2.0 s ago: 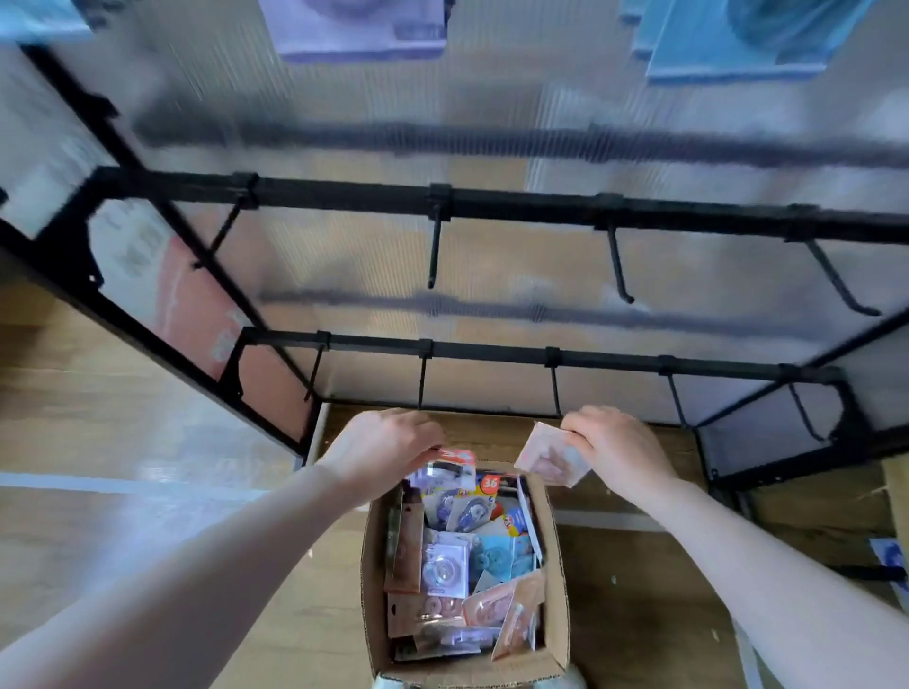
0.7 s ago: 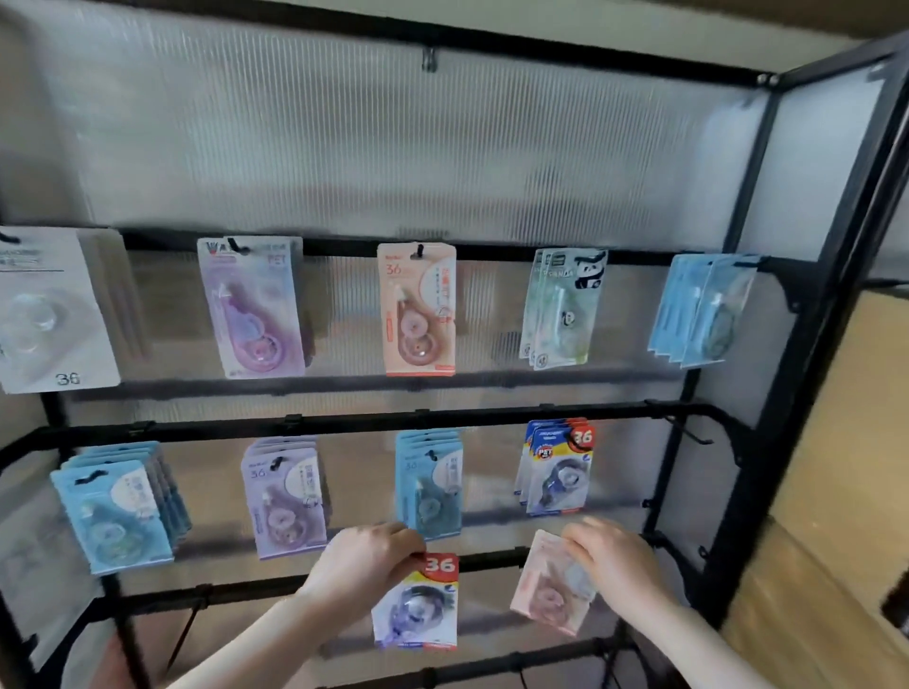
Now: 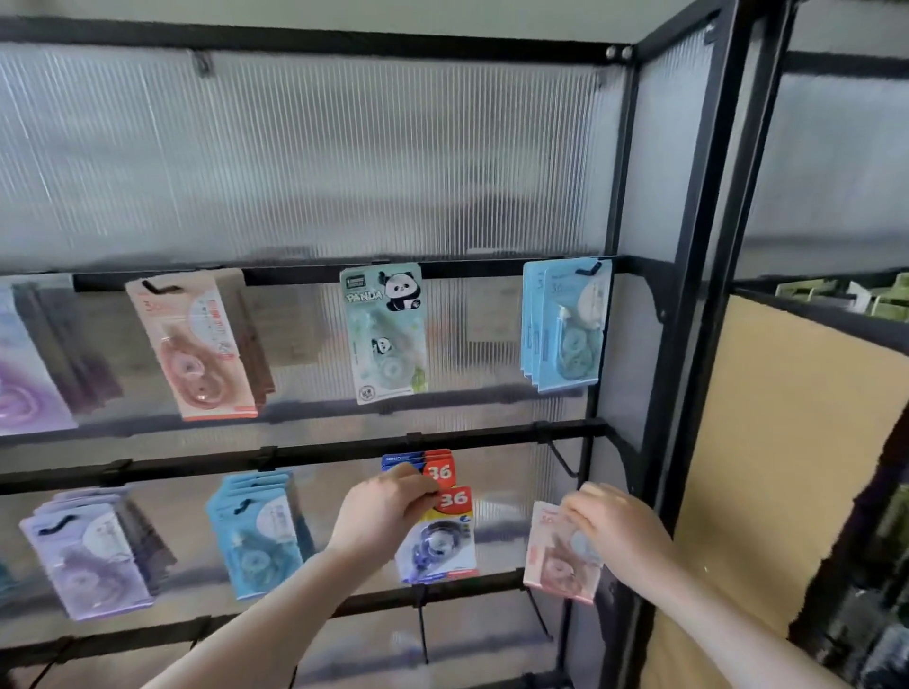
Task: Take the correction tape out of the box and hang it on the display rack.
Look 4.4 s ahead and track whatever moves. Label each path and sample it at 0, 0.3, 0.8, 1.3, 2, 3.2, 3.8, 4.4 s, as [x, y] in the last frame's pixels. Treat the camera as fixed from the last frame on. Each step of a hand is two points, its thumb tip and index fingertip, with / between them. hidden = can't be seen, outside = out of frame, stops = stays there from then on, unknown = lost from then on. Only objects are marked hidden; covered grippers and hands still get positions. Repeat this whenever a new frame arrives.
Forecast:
blue and red 36 correction tape pack: [439, 538] [433, 536] [427, 536] [436, 536] [429, 521] [419, 520] stops
pink correction tape pack: [562, 554] [568, 519] [576, 517] [579, 516] [555, 483] [540, 485] stops
left hand: [436, 500]/[433, 498] [436, 497]/[430, 496] [427, 480]/[427, 478] [419, 474]/[424, 477] [422, 495]/[422, 481] [403, 483]/[388, 465] [230, 576]/[223, 509] outside/[89, 655]
right hand: [570, 535]/[573, 530] [576, 514]/[573, 500] [566, 459]/[562, 460] [583, 478]/[563, 461] [560, 449]/[546, 449] [516, 452]/[515, 435] [360, 498]/[376, 464] [268, 669]/[297, 619]

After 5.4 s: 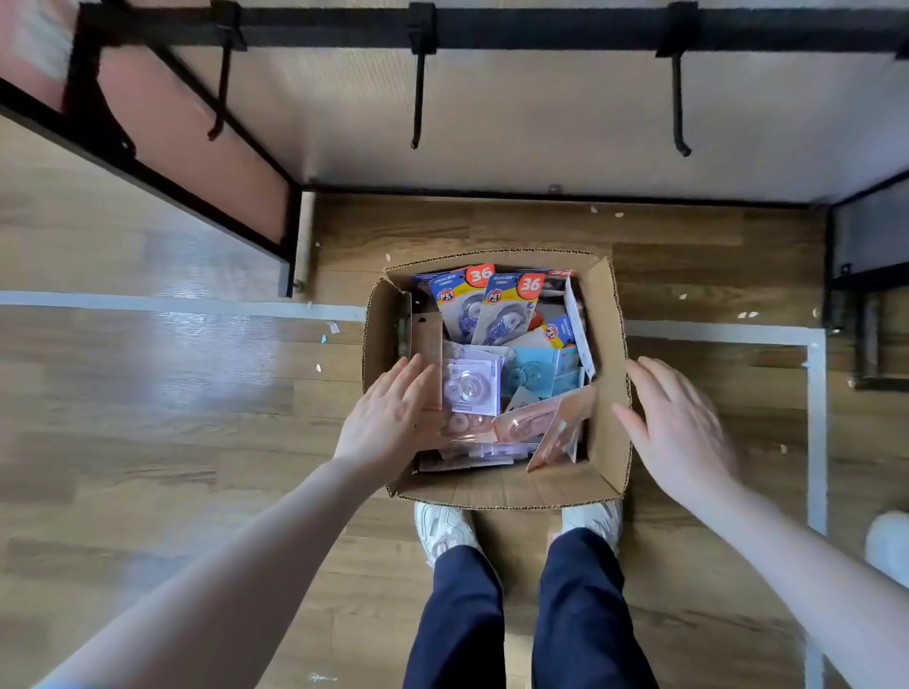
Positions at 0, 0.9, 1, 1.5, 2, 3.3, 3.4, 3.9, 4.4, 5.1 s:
purple correction tape pack: [470, 384] [470, 384] [470, 384] [478, 393] [506, 360] [472, 340] [473, 329] [599, 94] hidden hidden
pink correction tape pack: [558, 433] [558, 433] [558, 433] [552, 439] [570, 412] [600, 366] [606, 359] [773, 236] hidden hidden
left hand: [448, 412]/[431, 355] [446, 396]/[456, 342] [446, 396]/[455, 344] [456, 393]/[448, 373] [451, 364]/[473, 353] [446, 317]/[448, 320] [449, 310]/[449, 313] [510, 148]/[458, 164] unknown
right hand: [619, 414]/[633, 373] [594, 423]/[575, 392] [579, 405]/[563, 379] [597, 445]/[583, 428] [583, 395]/[598, 394] [611, 342]/[624, 341] [622, 338]/[631, 330] [863, 197]/[872, 155] unknown

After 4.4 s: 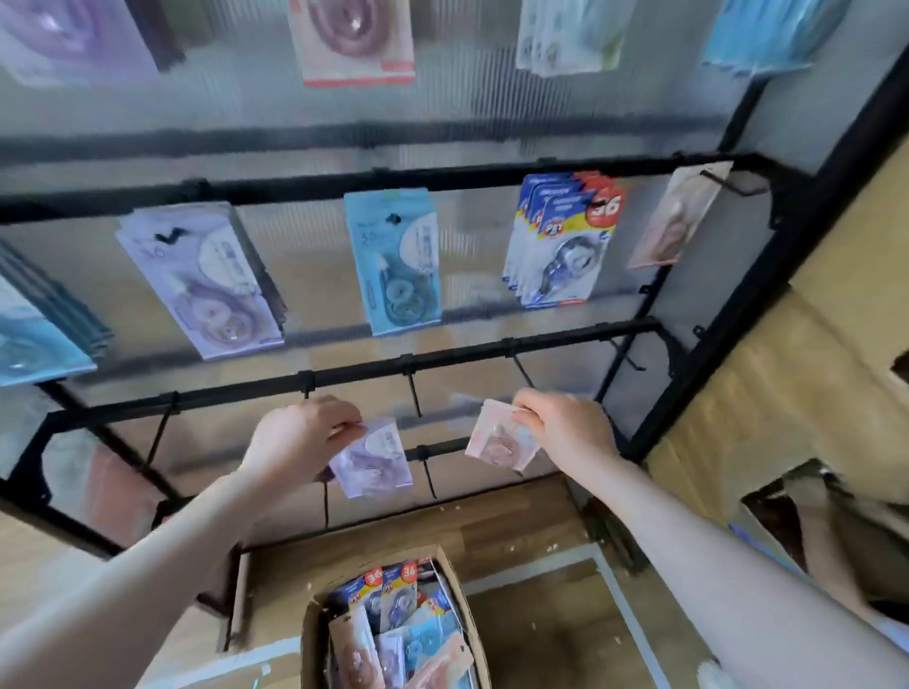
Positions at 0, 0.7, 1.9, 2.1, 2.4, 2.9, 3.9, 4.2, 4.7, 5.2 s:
purple correction tape pack: [371, 459] [588, 306] [595, 276] [588, 287] [569, 287] [490, 322] [404, 374] [286, 379] [136, 382] [102, 446]
pink correction tape pack: [503, 436] [713, 278] [724, 245] [724, 251] [699, 225] [684, 231] [684, 231] [684, 231] hidden hidden
left hand: [361, 421]/[356, 420] [585, 241]/[567, 242] [579, 227]/[568, 227] [570, 235]/[559, 237] [551, 235]/[539, 235] [468, 269]/[453, 273] [375, 314]/[361, 314] [258, 324]/[242, 326] [91, 337]/[104, 347] [54, 408]/[75, 413]
right hand: [512, 406]/[520, 406] [774, 233]/[778, 235] [792, 179]/[768, 171] [783, 178]/[757, 171] [760, 164]/[736, 167] [726, 138]/[716, 149] [570, 187]/[570, 194] [434, 212]/[434, 212] [286, 251]/[279, 245] [239, 340]/[228, 331]

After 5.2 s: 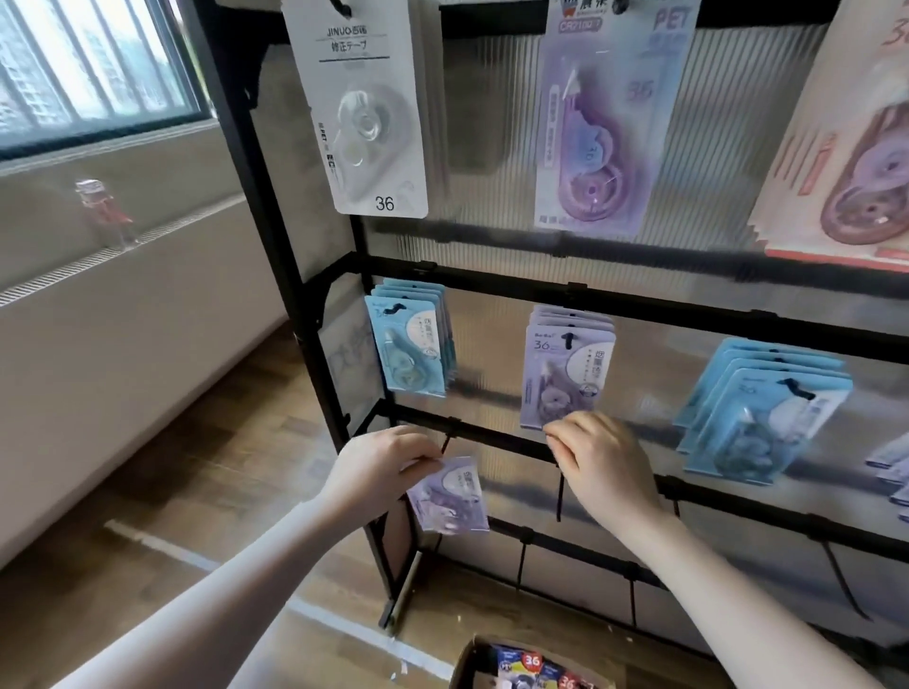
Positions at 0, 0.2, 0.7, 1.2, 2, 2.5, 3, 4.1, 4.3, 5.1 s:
purple correction tape pack: [449, 497] [421, 511] [411, 512] [439, 509] [448, 469] [440, 467] stops
left hand: [440, 461]/[438, 460] [411, 475]/[408, 474] [394, 488]/[394, 486] [423, 478]/[429, 482] [437, 442]/[444, 441] [416, 471]/[414, 445] [449, 590]/[436, 548] outside/[491, 674] outside/[485, 677] outside
right hand: [554, 444]/[550, 434] [515, 459]/[510, 453] [470, 473]/[469, 470] [480, 478]/[483, 476] [511, 509]/[512, 494] [523, 537]/[553, 506] [587, 661]/[608, 616] outside outside outside

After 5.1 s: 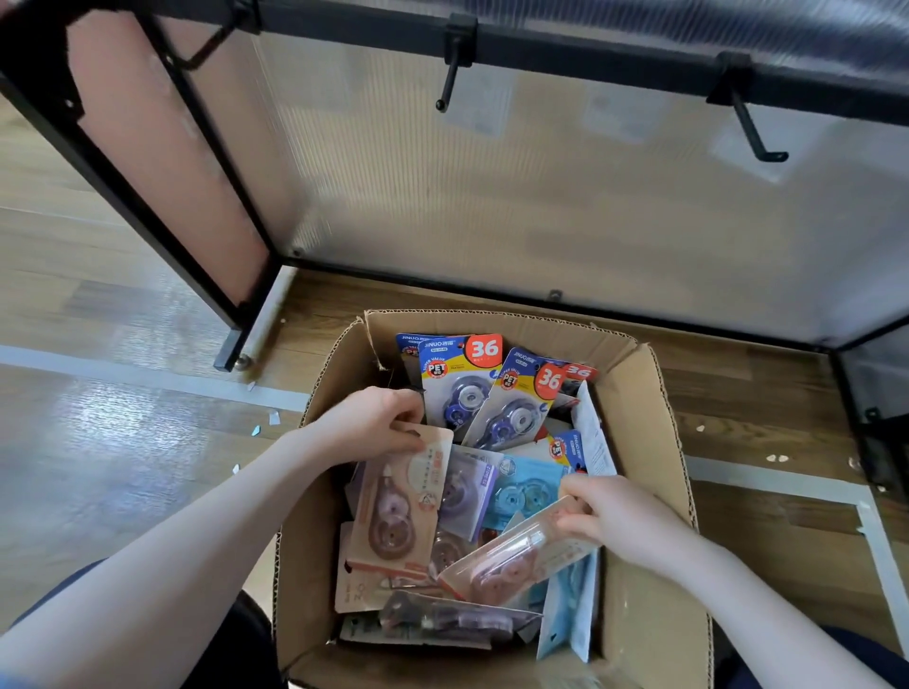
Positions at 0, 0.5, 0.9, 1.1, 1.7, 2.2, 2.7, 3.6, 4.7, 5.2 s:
pink correction tape pack: [402, 500] [404, 477] [452, 330] hidden hidden hidden hidden hidden hidden hidden
pink correction tape pack: [517, 558] [535, 530] [874, 281] hidden hidden hidden hidden hidden hidden hidden
left hand: [423, 443]/[409, 425] [431, 420]/[414, 420] [463, 272]/[447, 283] outside unknown
right hand: [555, 520]/[583, 517] [552, 489]/[560, 500] [784, 303]/[745, 335] unknown

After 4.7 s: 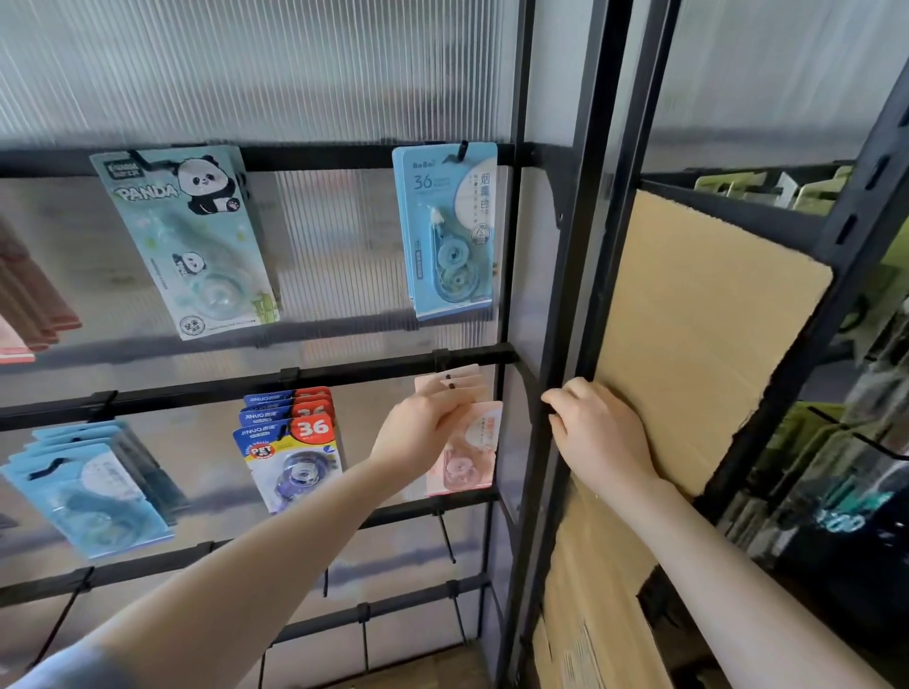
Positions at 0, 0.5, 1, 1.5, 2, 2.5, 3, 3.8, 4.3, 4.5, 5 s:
pink correction tape pack: [466, 449] [459, 440] [464, 430] [464, 430] [464, 430] hidden hidden hidden hidden hidden hidden
left hand: [464, 404]/[479, 394] [453, 397]/[476, 377] [415, 440]/[418, 402] [271, 502]/[261, 453] outside outside outside outside outside outside outside
right hand: [560, 419]/[551, 411] [548, 427]/[543, 411] [537, 442]/[535, 416] [418, 464]/[415, 418] [157, 522]/[159, 470] [6, 680]/[19, 619] outside outside outside outside outside

